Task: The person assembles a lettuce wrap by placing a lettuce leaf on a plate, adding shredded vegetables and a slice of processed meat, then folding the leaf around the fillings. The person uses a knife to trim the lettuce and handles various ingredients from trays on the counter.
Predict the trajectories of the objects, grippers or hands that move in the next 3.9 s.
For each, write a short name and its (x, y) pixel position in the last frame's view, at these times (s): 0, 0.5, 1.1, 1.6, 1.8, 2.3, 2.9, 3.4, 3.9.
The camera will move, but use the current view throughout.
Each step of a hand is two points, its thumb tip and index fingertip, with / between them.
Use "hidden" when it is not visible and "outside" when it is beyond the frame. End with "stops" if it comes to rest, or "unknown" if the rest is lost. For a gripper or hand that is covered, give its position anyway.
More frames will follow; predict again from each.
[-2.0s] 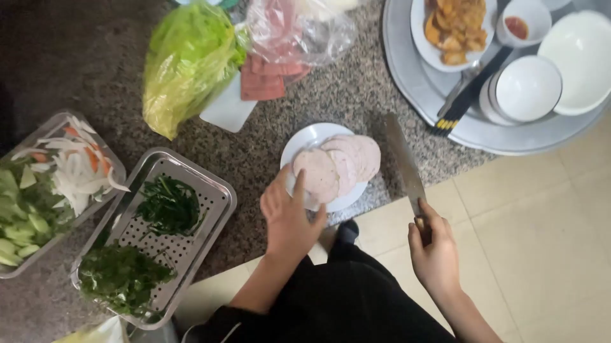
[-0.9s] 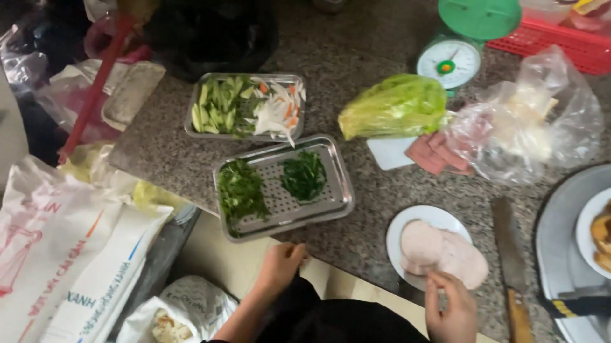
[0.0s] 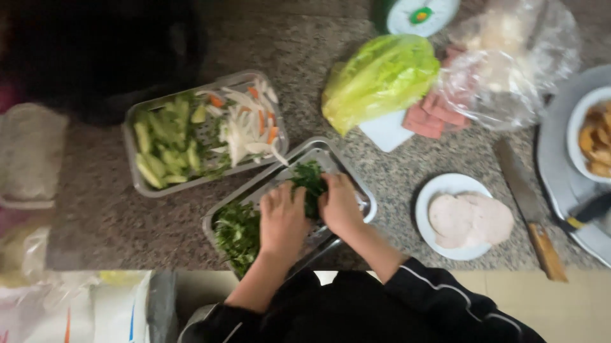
stack of round pork sausage slices: (470, 219) (470, 219) (477, 221) (486, 213) (485, 214) (482, 215) (480, 216) (473, 213) (338, 177)
single round pork sausage slice: hidden hidden hidden (351, 215) (381, 201) outside hidden hidden hidden
bunch of dark green chopped scallions: (308, 184) (315, 193) (312, 188) (302, 186) (289, 196) (263, 206) stops
left hand: (302, 223)/(300, 191) (425, 238)/(430, 207) (368, 197)/(372, 177) (327, 217)/(319, 199) (312, 222)/(300, 206) (325, 197)/(315, 187) (452, 239)/(445, 195) (454, 248)/(452, 194) (332, 221)/(312, 170)
right hand: (325, 195)/(323, 176) (496, 231)/(514, 227) (507, 226)/(505, 225) (489, 221)/(517, 205) (486, 221)/(517, 206) (486, 221)/(514, 209) (490, 212)/(503, 207) (483, 218)/(489, 206) (340, 178)/(352, 161)

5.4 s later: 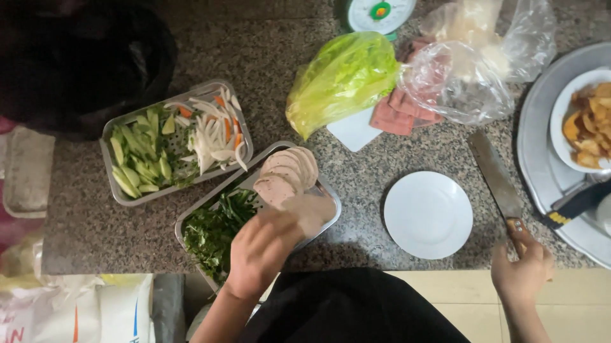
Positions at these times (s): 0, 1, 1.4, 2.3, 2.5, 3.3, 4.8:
cleaver with wooden handle: (503, 191) (514, 217) (456, 247) (573, 230) (549, 177) (553, 151) (553, 151)
left hand: (289, 233)/(303, 230) (412, 228)/(407, 197) (422, 232)/(416, 201) (414, 231)/(409, 189) (416, 235)/(402, 192) (420, 228)/(425, 195) (567, 153)/(576, 146)
right hand: (501, 244)/(517, 234) (522, 272)/(521, 270) (476, 312)/(479, 275) (566, 306)/(580, 268) (547, 230)/(555, 204) (435, 211)/(436, 201) outside

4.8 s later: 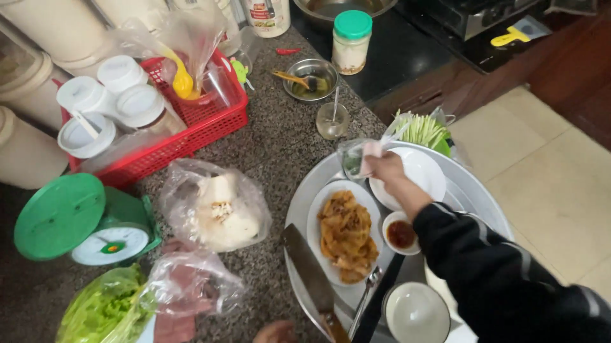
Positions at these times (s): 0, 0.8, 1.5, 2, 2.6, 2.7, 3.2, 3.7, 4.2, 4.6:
small clear plastic bag with handles: (357, 156) (345, 207) outside outside outside outside outside (269, 289) (299, 209) (295, 221)
head of lettuce in yellow plastic bag: (103, 307) (103, 307) (103, 307) (103, 307) (103, 307) (103, 307) (103, 307) (103, 307) (103, 307) (95, 326)
left hand: (295, 323)/(302, 308) (329, 199)/(330, 179) outside/(254, 335) outside outside outside outside (282, 238)/(263, 221) (287, 271)/(274, 247) (120, 334)/(111, 326)
right hand: (369, 157)/(376, 156) (353, 196)/(346, 192) (335, 335)/(335, 338) outside/(332, 341) outside outside outside (288, 273)/(286, 219) (306, 226)/(302, 204) (275, 299)/(267, 270)

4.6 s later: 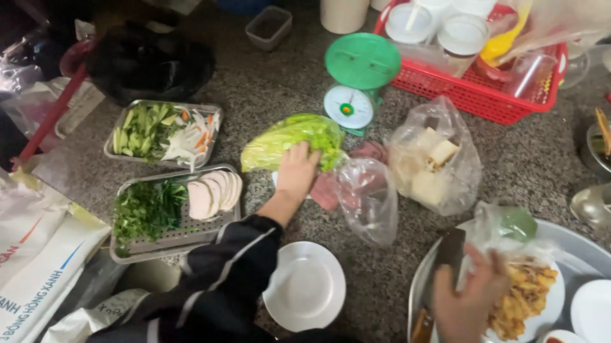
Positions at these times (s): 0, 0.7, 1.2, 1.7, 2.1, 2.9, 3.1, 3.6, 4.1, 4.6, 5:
head of lettuce in yellow plastic bag: (292, 143) (289, 156) (288, 155) (291, 147) (303, 150) (287, 142) (286, 141) (289, 146) stops
single lettuce leaf: hidden hidden hidden hidden hidden (262, 116) (244, 107) (231, 101) (223, 108) (209, 117) (202, 130)
left hand: (314, 165)/(314, 155) (236, 147)/(240, 146) (271, 178)/(277, 176) (254, 129)/(277, 113) (277, 146)/(269, 142) (245, 126)/(245, 127) (234, 117)/(238, 118) (224, 114)/(228, 115) (217, 121)/(221, 120) (209, 132)/(213, 128) (203, 140)/(207, 138)
right hand: (443, 270)/(462, 247) (293, 175)/(318, 168) (327, 174)/(331, 171) (343, 138)/(341, 133) (325, 141)/(322, 134) (268, 160)/(264, 151) (258, 159)/(260, 143) (269, 156)/(267, 139) (230, 169)/(230, 164) (248, 163)/(251, 147) (257, 162)/(252, 148)

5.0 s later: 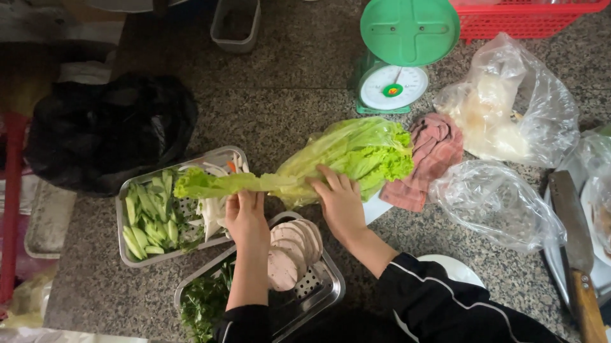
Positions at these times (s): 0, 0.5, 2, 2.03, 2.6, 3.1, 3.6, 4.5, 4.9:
cleaver with wooden handle: (577, 252) (577, 252) (577, 252) (577, 252) (574, 241) outside outside outside outside
single lettuce leaf: (234, 183) (195, 145) outside outside outside (589, 338) outside outside outside
left hand: (242, 194)/(244, 189) (197, 167)/(198, 166) outside outside outside outside/(581, 319) outside outside outside
right hand: (323, 193)/(309, 180) (317, 199)/(312, 177) outside outside (565, 279)/(572, 265) outside outside outside outside

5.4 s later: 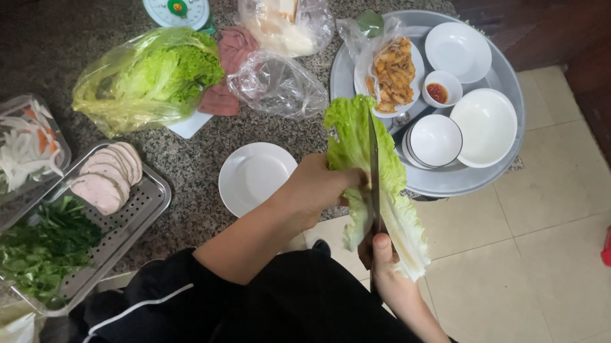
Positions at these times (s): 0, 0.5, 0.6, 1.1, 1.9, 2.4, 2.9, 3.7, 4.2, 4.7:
cleaver with wooden handle: (375, 195) (372, 187) (372, 184) (367, 168) (391, 209) (345, 212) (362, 196) (354, 166) (325, 152) (321, 122)
single lettuce leaf: (372, 181) (370, 178) (370, 177) (363, 175) (319, 126) (335, 165) (342, 174) (325, 178) (301, 180) (283, 145)
left hand: (366, 179)/(369, 174) (362, 160)/(343, 175) (364, 162)/(350, 177) (358, 161)/(357, 169) (328, 129)/(330, 114) (345, 170)/(349, 163) (352, 174)/(360, 172) (340, 176)/(348, 178) (313, 169)/(315, 177) (284, 128)/(291, 133)
right hand: (377, 235)/(373, 258) (381, 227)/(369, 227) (380, 224)/(365, 240) (378, 214)/(367, 244) (436, 267)/(388, 212) (397, 262)/(375, 276) (416, 252)/(375, 262) (402, 224)/(344, 216) (384, 199)/(324, 225) (360, 150)/(345, 180)

